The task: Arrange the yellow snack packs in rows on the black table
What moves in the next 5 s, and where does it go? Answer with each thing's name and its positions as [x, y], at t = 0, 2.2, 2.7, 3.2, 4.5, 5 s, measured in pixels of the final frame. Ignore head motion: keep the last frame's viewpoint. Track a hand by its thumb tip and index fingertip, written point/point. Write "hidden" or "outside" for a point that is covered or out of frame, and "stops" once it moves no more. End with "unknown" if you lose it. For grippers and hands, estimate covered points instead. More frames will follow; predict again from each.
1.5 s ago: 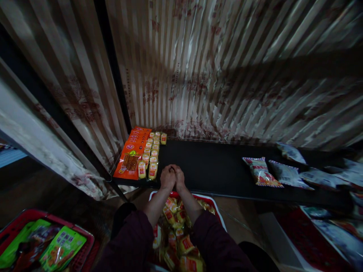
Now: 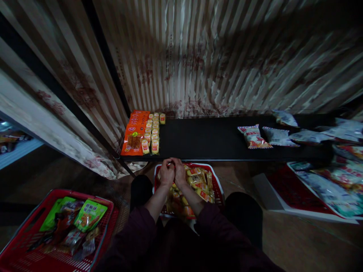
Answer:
small yellow snack pack: hidden hidden [174, 169] [173, 169] [175, 177] [174, 174]
left hand: [170, 165]/[172, 161] [172, 170]/[172, 172] [173, 173]/[172, 171] [173, 175]/[171, 171] [170, 171]/[168, 172] [169, 173]/[167, 173]
right hand: [174, 165]/[169, 159] [178, 175]/[176, 169] [179, 174]/[177, 169] [176, 173]/[176, 170] unknown

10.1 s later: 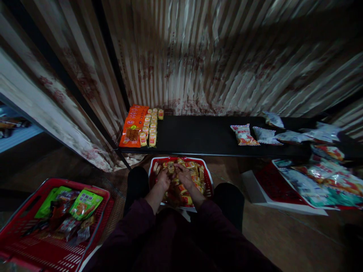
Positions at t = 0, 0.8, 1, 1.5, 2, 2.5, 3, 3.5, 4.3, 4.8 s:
small yellow snack pack: [171, 169] [171, 166] [172, 164] [174, 164] [174, 163] [176, 162] [177, 160] [176, 155] [174, 143] [172, 136]
left hand: [169, 169]/[169, 168] [171, 170]/[169, 166] [173, 171]/[170, 166] [173, 172]/[171, 167] [174, 170]/[171, 166] [174, 168]/[172, 163] [174, 167]/[173, 161] [172, 162]/[171, 157] [170, 151]/[171, 147] [167, 143]/[170, 139]
right hand: [174, 167]/[173, 165] [173, 167]/[172, 170] [173, 168]/[172, 170] [176, 169]/[175, 168] [178, 169]/[176, 167] [177, 166]/[175, 164] [179, 165]/[177, 161] [177, 160]/[176, 156] [176, 149]/[176, 146] [174, 140]/[174, 138]

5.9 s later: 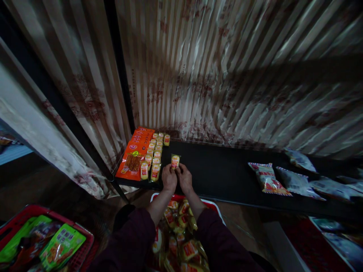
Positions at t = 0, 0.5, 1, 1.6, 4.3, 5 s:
small yellow snack pack: [175, 161] [174, 156] [171, 151] [170, 147] [167, 143] [167, 142]
left hand: [171, 169]/[172, 165] [171, 163]/[172, 160] [170, 157]/[171, 155] [171, 152]/[171, 149] [171, 150]/[170, 145] [171, 150]/[171, 144]
right hand: [178, 167]/[176, 164] [176, 163]/[175, 160] [174, 157]/[173, 155] [172, 152]/[172, 149] [169, 148]/[170, 143] [170, 148]/[168, 145]

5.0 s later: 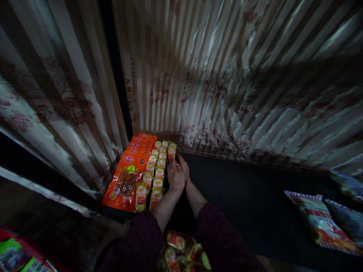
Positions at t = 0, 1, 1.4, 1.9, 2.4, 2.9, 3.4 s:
left hand: [177, 165]/[177, 157] [187, 161]/[186, 155] [182, 164]/[184, 158] [179, 177]/[183, 172] [185, 197]/[190, 195] [183, 227]/[187, 217] [180, 262]/[186, 249]
right hand: [175, 162]/[172, 158] [176, 165]/[173, 162] [176, 166]/[173, 162] [179, 176]/[175, 171] [180, 195]/[176, 188] [175, 213]/[177, 203] [177, 250]/[171, 240]

